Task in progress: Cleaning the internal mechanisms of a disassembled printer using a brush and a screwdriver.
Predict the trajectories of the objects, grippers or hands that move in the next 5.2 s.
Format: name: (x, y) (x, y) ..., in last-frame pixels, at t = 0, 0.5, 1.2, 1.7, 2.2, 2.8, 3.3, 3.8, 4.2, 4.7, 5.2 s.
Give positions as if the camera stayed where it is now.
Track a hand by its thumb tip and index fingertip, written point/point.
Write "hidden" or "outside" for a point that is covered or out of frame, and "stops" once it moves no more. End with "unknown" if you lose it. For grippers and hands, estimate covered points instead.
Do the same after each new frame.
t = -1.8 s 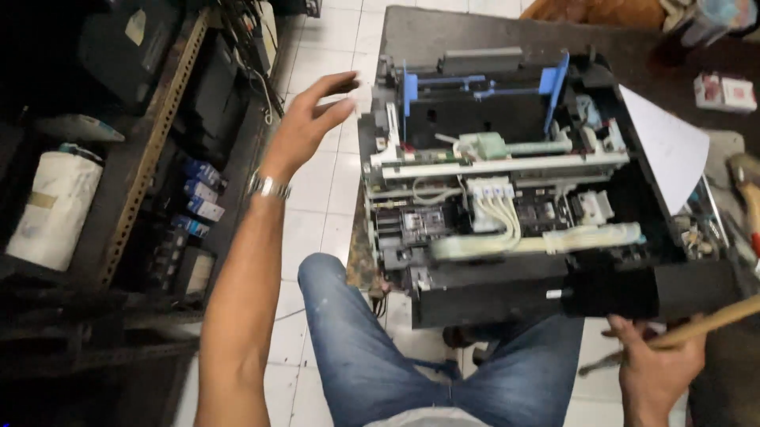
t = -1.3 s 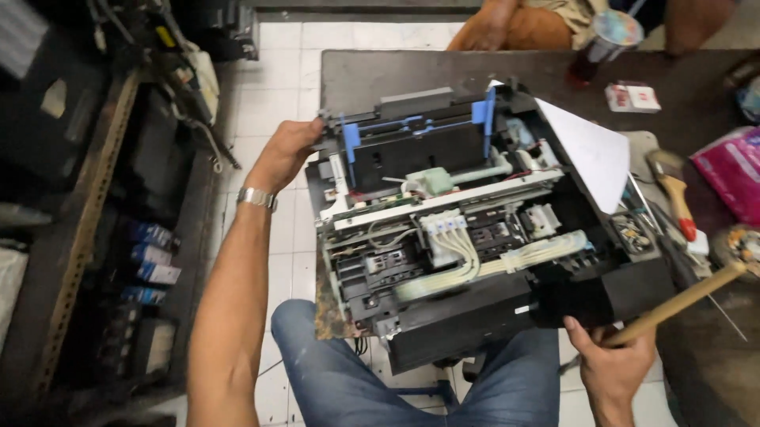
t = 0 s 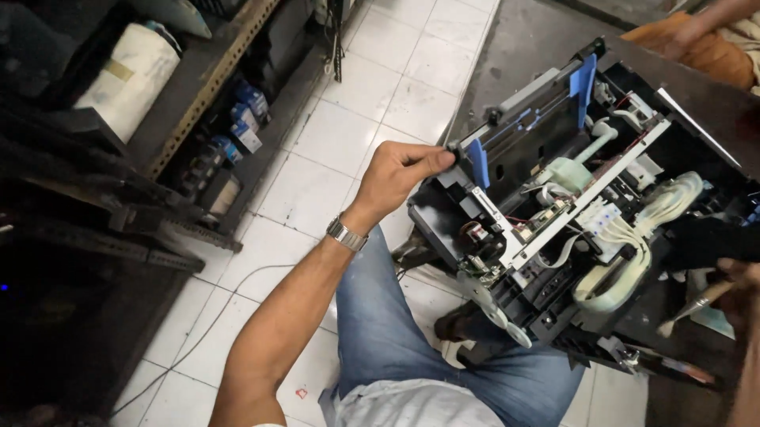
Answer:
long wooden-handled brush: (718, 291) (694, 253) (575, 71) (520, 87) (465, 86) (493, 71) (281, 141) (289, 199) (266, 194) (282, 171) (242, 175)
left hand: (451, 157)/(455, 152) (343, 187)/(347, 164) (378, 272)/(383, 262) (367, 275)/(378, 263) (375, 276)/(383, 261) (359, 272)/(371, 259) (398, 209)/(379, 201) (393, 226)/(388, 216) (365, 199)/(361, 190) (378, 196)/(370, 188) (348, 165)/(341, 161)

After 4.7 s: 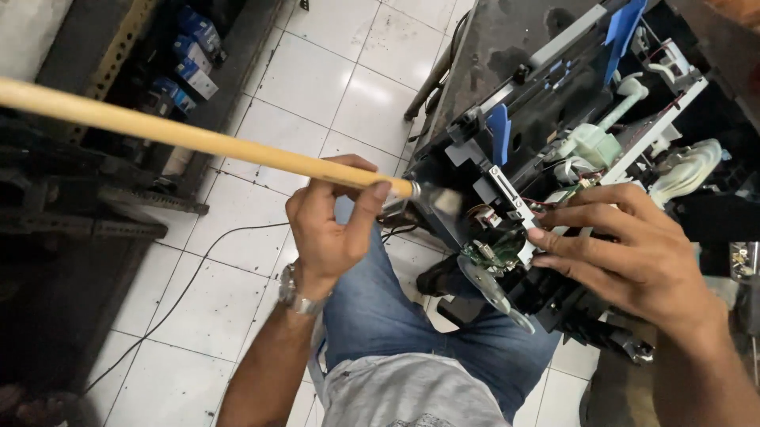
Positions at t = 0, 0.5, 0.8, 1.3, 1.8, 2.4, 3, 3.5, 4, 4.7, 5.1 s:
long wooden-handled brush: (243, 149) (184, 160) (161, 149) (179, 126) (189, 143) (260, 286) (234, 141) outside outside (728, 232) (712, 224)
left hand: (375, 183)/(364, 170) (337, 145)/(325, 137) (317, 144)/(307, 138) (317, 143)/(313, 142) (316, 148)/(319, 145) (462, 202)/(434, 181) (440, 128)/(410, 123) (714, 172)/(672, 185) (518, 169)/(530, 137) (522, 145)/(500, 160) (513, 169)/(487, 166)
right hand: (541, 267)/(534, 236) (538, 270)/(534, 247) (534, 263)/(527, 232) (493, 223)/(488, 195) (490, 217)/(488, 194) (516, 241)/(505, 211) (638, 288)/(623, 260) outside outside (744, 236)/(719, 211) (728, 234)/(707, 210)

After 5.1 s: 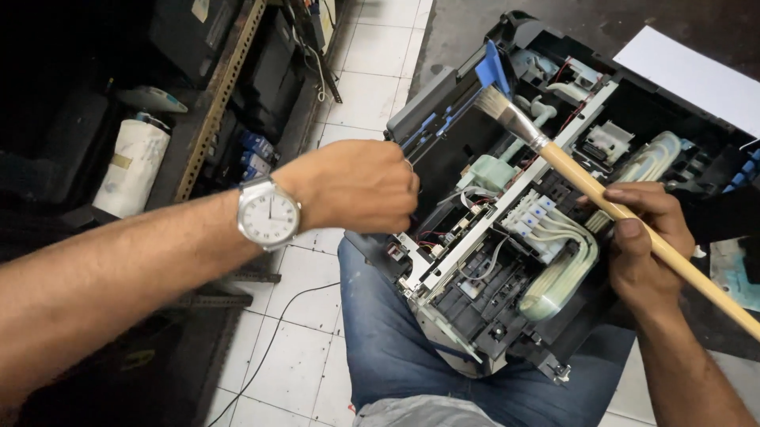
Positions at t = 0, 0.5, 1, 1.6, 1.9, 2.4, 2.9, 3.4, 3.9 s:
long wooden-handled brush: (617, 211) (616, 189) (547, 99) (587, 79) (587, 57) (488, 26) (492, 8) (473, 53) (548, 24)
left hand: (395, 200)/(364, 203) (374, 118)/(366, 120) (442, 303)/(381, 260) (426, 291)/(404, 284) (423, 290)/(404, 286) (422, 299)/(400, 284) (333, 282)/(326, 254) (377, 298)/(356, 276) (378, 297)/(358, 276)
right hand: (627, 218)/(616, 197) (653, 208)/(646, 180) (499, 162)/(467, 145) (498, 129)/(476, 109) (485, 112)/(470, 108) (415, 54)/(426, 76) (391, 47)/(403, 62) (410, 77)/(418, 91) (429, 31)/(433, 33)

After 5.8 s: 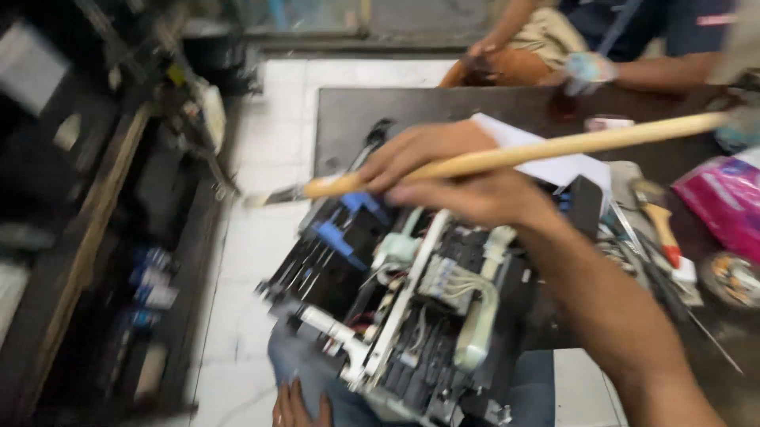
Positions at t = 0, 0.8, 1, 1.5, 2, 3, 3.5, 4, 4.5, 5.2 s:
long wooden-handled brush: (487, 160) (420, 202) (401, 186) (417, 200) (402, 180) (396, 177) (365, 180) (434, 171) (439, 162) (398, 177)
right hand: (390, 197)/(375, 188) (406, 235)/(399, 219) (401, 205)/(402, 195) (383, 252)/(382, 242) (379, 197)/(381, 187) (322, 206)/(341, 208) (330, 179)/(347, 185) (377, 193)/(389, 200) (378, 239)/(372, 234) (375, 235)/(370, 233)

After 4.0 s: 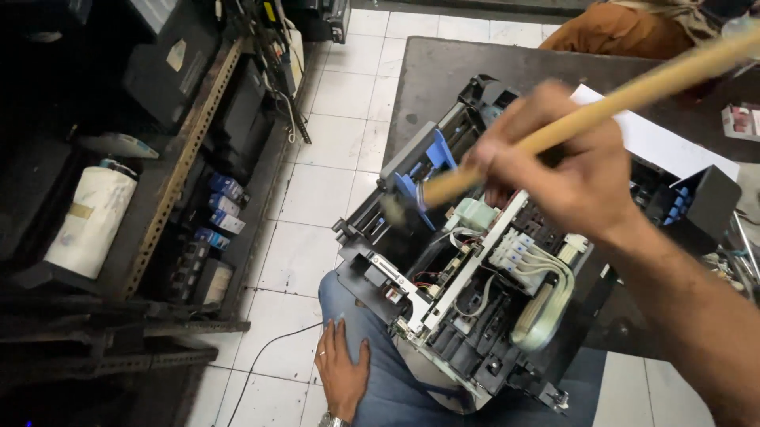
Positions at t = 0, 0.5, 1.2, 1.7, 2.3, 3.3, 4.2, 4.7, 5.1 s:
disassembled black printer: (511, 243) (511, 243) (511, 243) (511, 243) (511, 243) (510, 243) (509, 265) (508, 265) (501, 264)
long wooden-handled brush: (558, 130) (559, 123) (506, 134) (431, 134) (689, 123) (658, 139) (700, 259) (710, 313) (717, 271)
left hand: (364, 341)/(341, 320) (361, 340)/(345, 321) (361, 337)/(349, 319) (362, 337)/(352, 321) (336, 326)/(324, 312) (425, 336)/(409, 332) (346, 240)/(334, 227) (360, 230)/(351, 218) (292, 253)/(291, 255)
right hand: (484, 147)/(495, 157) (470, 198)/(461, 192) (467, 193)/(461, 191) (416, 195)/(418, 198) outside/(730, 60) (624, 163)/(645, 157) (669, 276)/(691, 276) (671, 316)/(676, 313) unknown

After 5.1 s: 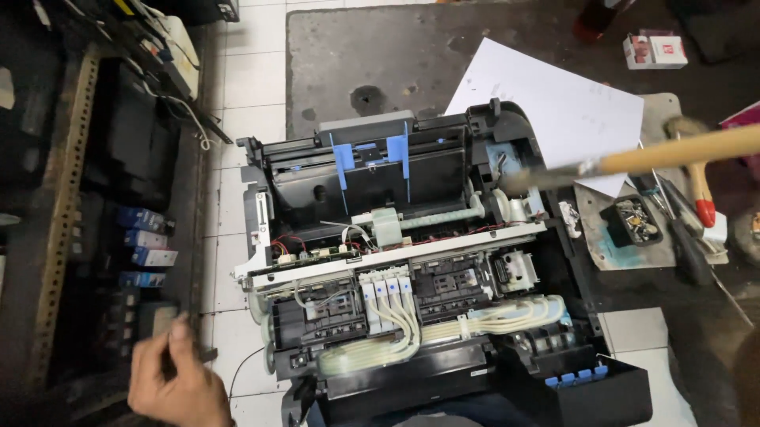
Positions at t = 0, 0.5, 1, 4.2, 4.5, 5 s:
long wooden-handled brush: (616, 250) (607, 196) (589, 157) hidden (629, 191) (592, 172)
blue paper guide: (343, 163) (343, 163) (343, 163) (343, 163) (319, 164) (310, 161)
blue paper guide: (399, 151) (399, 151) (399, 151) (399, 151) (404, 152) (416, 146)
left hand: (179, 323)/(181, 322) (223, 345)/(236, 358) (255, 344)/(250, 338) (319, 197)/(276, 124) (326, 172)/(296, 104) (315, 175)/(301, 112)

